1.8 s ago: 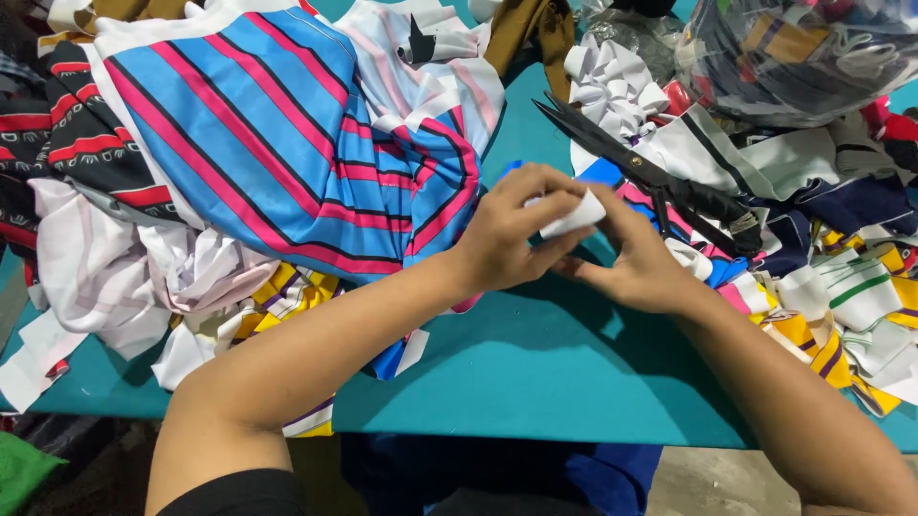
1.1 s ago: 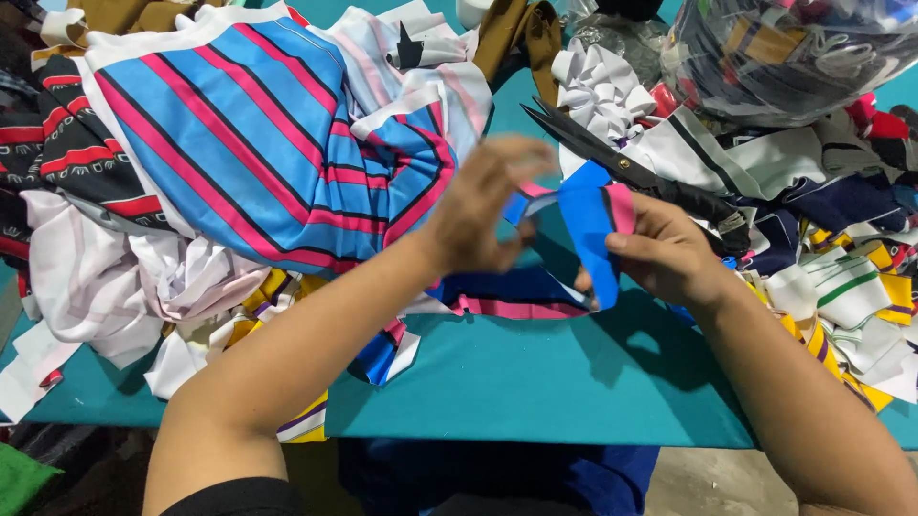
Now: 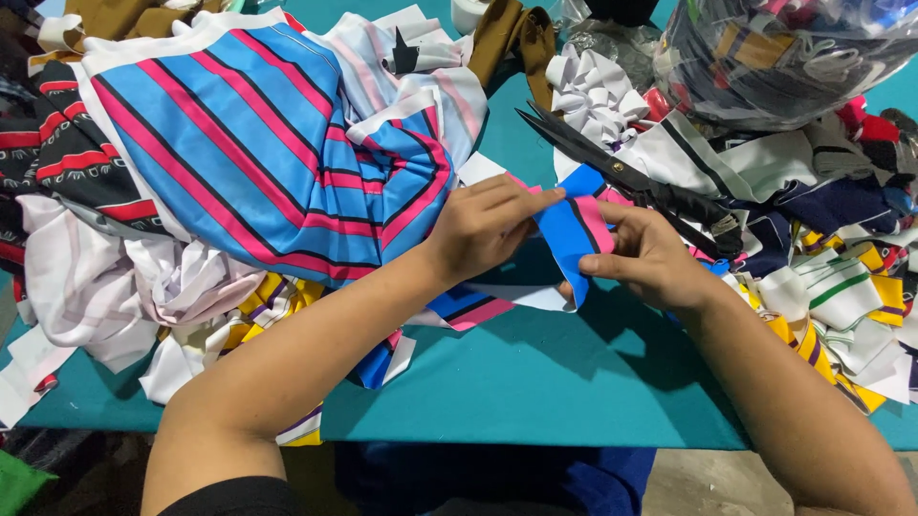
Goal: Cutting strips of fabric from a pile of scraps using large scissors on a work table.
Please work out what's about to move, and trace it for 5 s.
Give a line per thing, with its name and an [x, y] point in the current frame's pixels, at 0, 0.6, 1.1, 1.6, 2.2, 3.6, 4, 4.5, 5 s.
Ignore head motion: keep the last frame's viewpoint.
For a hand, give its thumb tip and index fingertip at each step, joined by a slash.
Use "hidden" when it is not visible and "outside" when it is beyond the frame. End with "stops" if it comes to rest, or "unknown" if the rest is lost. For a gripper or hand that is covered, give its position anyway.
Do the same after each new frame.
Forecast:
blue and pink fabric strip with white ends: [574, 239] [587, 243] [646, 212] [576, 252] [576, 231] [565, 231] [524, 204] [540, 219] [552, 245]
left hand: [540, 205]/[561, 193] [541, 196]/[552, 186] [553, 227]/[558, 226] [545, 222]/[562, 202] [559, 219]/[548, 234] [538, 201]/[556, 204] [455, 129]/[470, 153] [496, 144]/[455, 93] [552, 213]/[553, 210]
right hand: [578, 266]/[551, 217] [610, 269]/[588, 270] [657, 180]/[644, 194] [569, 262]/[545, 215] [580, 239]/[562, 213] [545, 258]/[568, 270] [542, 276]/[552, 284] [580, 234]/[558, 227] [568, 239]/[549, 244]

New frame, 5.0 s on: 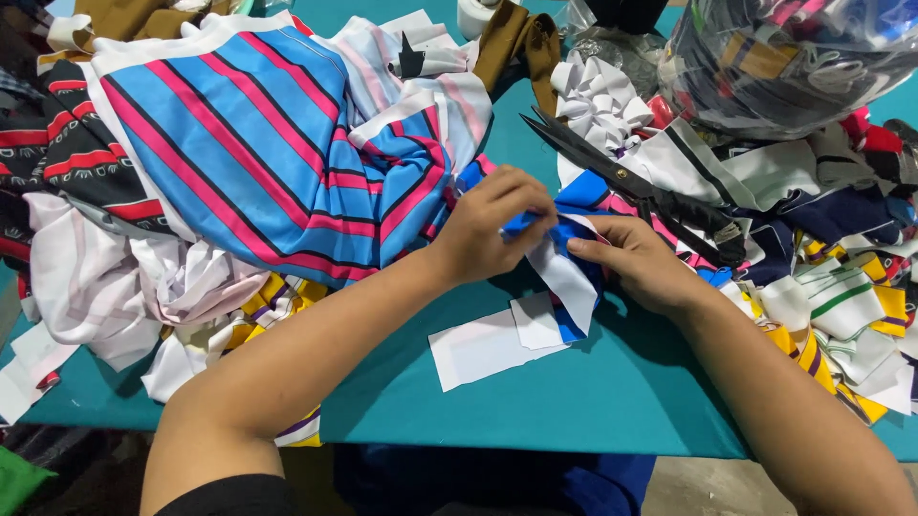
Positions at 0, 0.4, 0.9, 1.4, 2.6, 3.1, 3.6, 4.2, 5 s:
blue and pink fabric strip with white ends: [552, 251] [562, 266] [543, 229] [549, 231] [568, 239] [551, 233] [513, 222] [550, 237] [559, 246]
left hand: [553, 219]/[554, 216] [556, 237]/[554, 234] [525, 178]/[527, 154] [524, 170]/[526, 184] [548, 273]/[559, 268] [554, 294]/[590, 288] [562, 295]/[574, 292] [556, 275]/[575, 267] [555, 276]/[564, 267]
right hand: [569, 244]/[550, 249] [546, 268]/[559, 273] [554, 265]/[563, 257] [569, 235]/[568, 243] [601, 267]/[613, 241] [587, 229]/[615, 193] [542, 272]/[543, 238] [622, 354]/[611, 316] [631, 263]/[590, 248]

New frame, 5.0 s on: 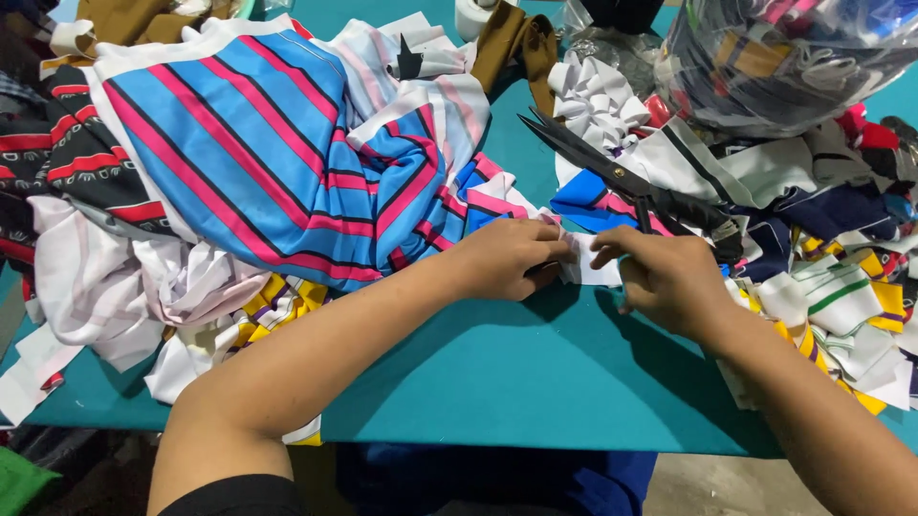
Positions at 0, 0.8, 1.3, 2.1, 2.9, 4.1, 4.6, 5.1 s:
blue and pink fabric strip with white ends: [559, 241] [547, 216] [561, 221] [556, 205] [551, 214] [591, 223] [639, 197] [632, 189]
left hand: [555, 272]/[564, 262] [554, 236]/[571, 233] [549, 229]/[569, 226] [542, 210]/[547, 201] [567, 232]/[570, 224] [567, 256]/[533, 266] [519, 219]/[514, 223] [473, 216]/[469, 214]
right hand: [630, 256]/[590, 243] [584, 211]/[604, 167] [606, 242]/[595, 235] [608, 207]/[608, 197] [577, 226]/[561, 224] [712, 194]/[746, 210] [805, 162]/[797, 171] [805, 160]/[828, 148]

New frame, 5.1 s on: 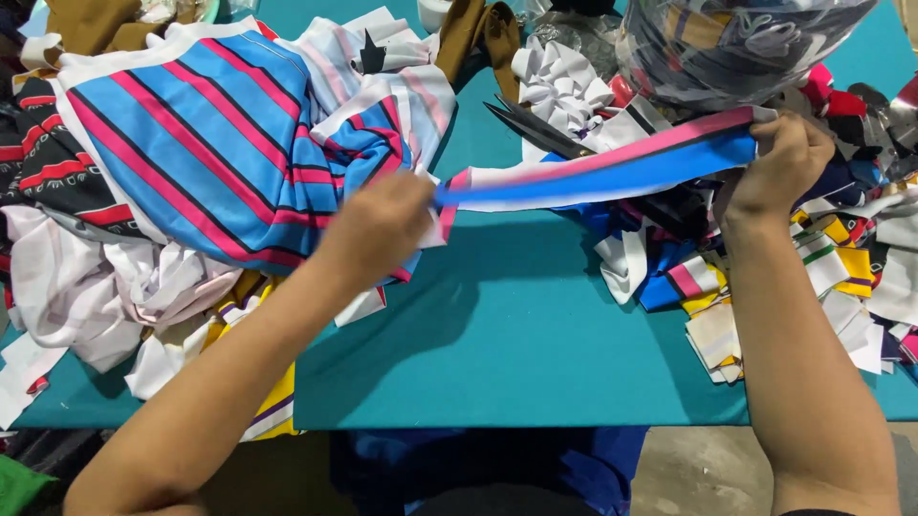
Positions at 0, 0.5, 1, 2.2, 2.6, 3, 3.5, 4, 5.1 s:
blue and pink fabric strip with white ends: [595, 172] [515, 138] [522, 176] [593, 224] [597, 227] [593, 232] [594, 232] [586, 231] [493, 244]
left hand: [436, 205]/[433, 203] [295, 127]/[292, 115] [295, 120]/[301, 92] [417, 216]/[421, 213] [410, 224]/[416, 220] [412, 211]/[421, 203] [418, 264]/[437, 247] [405, 242]/[413, 229] [410, 242]/[417, 218]
right hand: [766, 135]/[789, 121] [732, 137]/[742, 142] [763, 209]/[749, 202] [777, 191]/[775, 196] [789, 192]/[784, 194] [778, 201]/[798, 189] [784, 202]/[792, 188] [782, 200]/[795, 190] [513, 227]/[516, 210]

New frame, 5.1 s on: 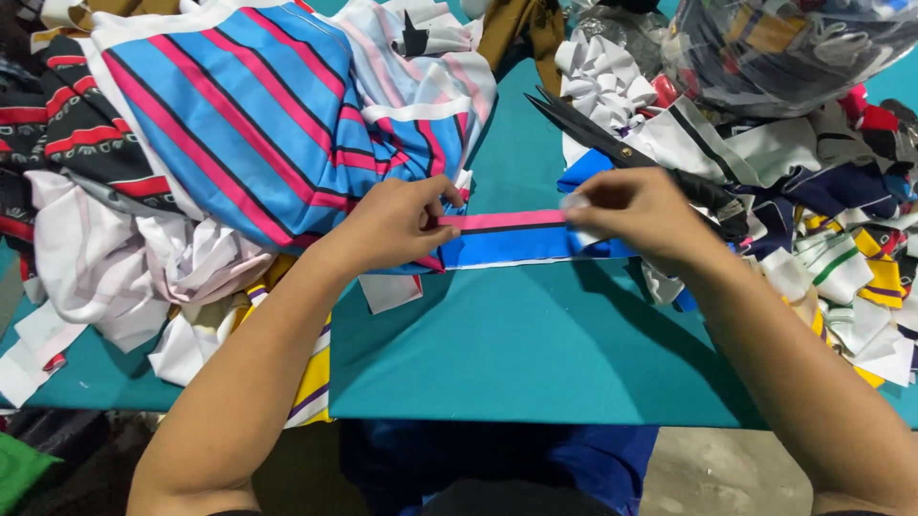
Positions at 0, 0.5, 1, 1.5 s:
blue and pink fabric strip with white ends: [538, 236] [558, 234] [533, 239] [532, 241]
left hand: [453, 230]/[460, 206] [457, 193]/[460, 207] [469, 241]/[461, 213] [458, 244]/[461, 219]
right hand: [561, 220]/[563, 204] [466, 231]/[458, 221] [601, 229]/[597, 182] [597, 229]/[601, 202]

